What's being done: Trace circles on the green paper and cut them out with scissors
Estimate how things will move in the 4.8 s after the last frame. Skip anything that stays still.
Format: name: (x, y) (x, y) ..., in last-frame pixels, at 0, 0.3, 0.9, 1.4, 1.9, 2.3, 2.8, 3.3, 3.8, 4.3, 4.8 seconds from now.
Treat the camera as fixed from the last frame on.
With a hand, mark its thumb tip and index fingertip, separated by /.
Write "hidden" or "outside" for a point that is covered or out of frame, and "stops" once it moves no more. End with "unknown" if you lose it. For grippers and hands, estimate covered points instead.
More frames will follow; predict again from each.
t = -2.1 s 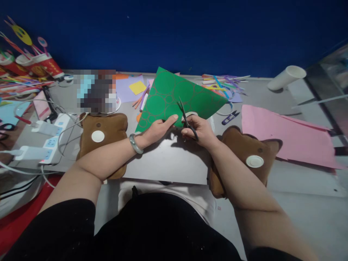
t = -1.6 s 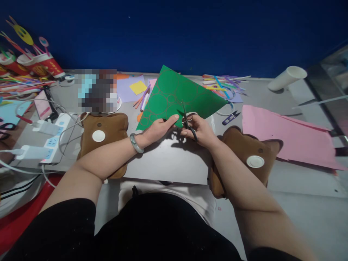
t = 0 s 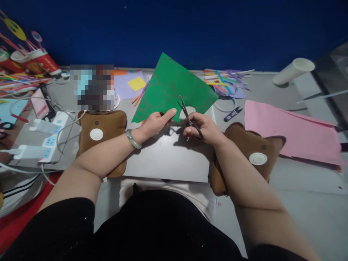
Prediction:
green paper with traced circles: (173, 91) (176, 92) (177, 92) (178, 91) (177, 93) (176, 94) stops
left hand: (179, 107)/(164, 125) (182, 111)/(164, 129) (183, 111)/(167, 130) (183, 110)/(168, 130) (182, 110)/(168, 129) (181, 111)/(169, 128) (180, 111)/(169, 128) (182, 114)/(170, 130) (182, 114)/(169, 129) stops

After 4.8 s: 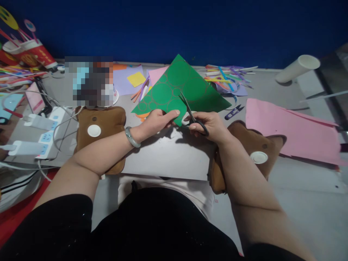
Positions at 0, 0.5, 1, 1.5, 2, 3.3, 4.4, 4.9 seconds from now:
left hand: (180, 110)/(168, 126) (182, 114)/(167, 129) (182, 113)/(165, 127) (181, 112)/(165, 126) (182, 116)/(167, 128) (181, 113)/(162, 122) (179, 107)/(168, 126) (177, 106)/(168, 126)
right hand: (185, 126)/(185, 123) (183, 132)/(186, 124) (186, 129)/(185, 124) (187, 127)/(185, 124) (186, 132)/(185, 124) stops

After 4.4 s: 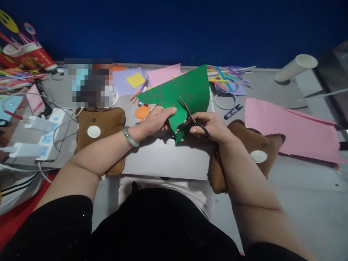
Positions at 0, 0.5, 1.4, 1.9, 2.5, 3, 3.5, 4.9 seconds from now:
green paper with traced circles: (180, 96) (179, 97) (180, 100) (180, 100) (181, 100) (181, 101) hidden (181, 108)
left hand: (178, 107)/(167, 127) (176, 106)/(168, 126) (179, 111)/(166, 128) (179, 111)/(165, 126) (178, 109)/(165, 125) (190, 110)/(175, 123) unknown

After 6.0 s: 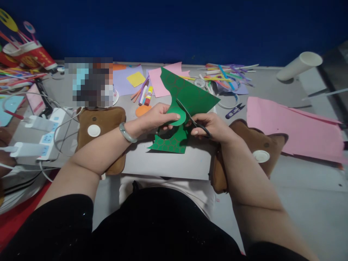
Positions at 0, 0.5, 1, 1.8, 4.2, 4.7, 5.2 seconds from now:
green paper with traced circles: (182, 107) (181, 109) (182, 109) (196, 93) (184, 104) hidden hidden
black-handled scissors: (192, 120) (191, 122) (192, 122) (202, 112) (192, 116) stops
left hand: (180, 117)/(172, 121) (182, 120)/(173, 125) (181, 121)/(173, 127) (181, 105)/(176, 103) (184, 107)/(172, 116) unknown
right hand: (187, 133)/(188, 127) (186, 137)/(190, 129) (187, 138)/(189, 129) (197, 120)/(193, 115) (184, 129)/(185, 122) (182, 131)/(185, 122) (183, 133)/(185, 123)

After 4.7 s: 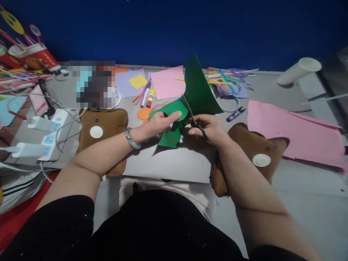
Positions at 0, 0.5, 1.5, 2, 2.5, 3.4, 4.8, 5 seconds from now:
right hand: (184, 133)/(186, 125) (184, 136)/(187, 126) (187, 133)/(189, 126) (187, 137)/(189, 126) (188, 134)/(189, 126) (188, 133)/(188, 126) (187, 139)/(189, 127) (188, 139)/(189, 128)

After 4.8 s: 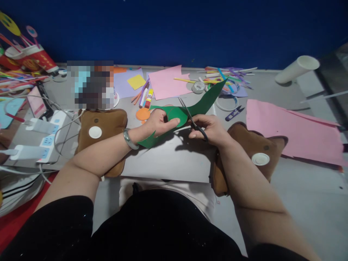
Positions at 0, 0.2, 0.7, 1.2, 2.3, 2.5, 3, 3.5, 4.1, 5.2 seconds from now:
green paper with traced circles: (179, 115) (179, 115) (178, 114) (176, 112) (175, 112) (175, 111) (172, 109) (172, 102) (175, 106) (174, 103)
black-handled scissors: (192, 121) (192, 121) (192, 121) (192, 120) (191, 120) (191, 120) (192, 119) (192, 115) (199, 110) (190, 117)
left hand: (180, 120)/(164, 122) (180, 120)/(162, 122) (180, 118)/(166, 122) (176, 117)/(167, 121) (175, 118)/(166, 122) (175, 117)/(168, 121) (176, 115)/(167, 119) (177, 111)/(164, 103) (181, 115)/(176, 114) (186, 113)/(173, 113)
right hand: (186, 139)/(188, 127) (186, 139)/(188, 127) (185, 138)/(189, 128) (185, 137)/(187, 128) (185, 138)/(187, 128) (185, 136)/(188, 128) (183, 130)/(188, 126) (183, 125)/(181, 109) (188, 114)/(190, 117) (178, 126)/(184, 124)

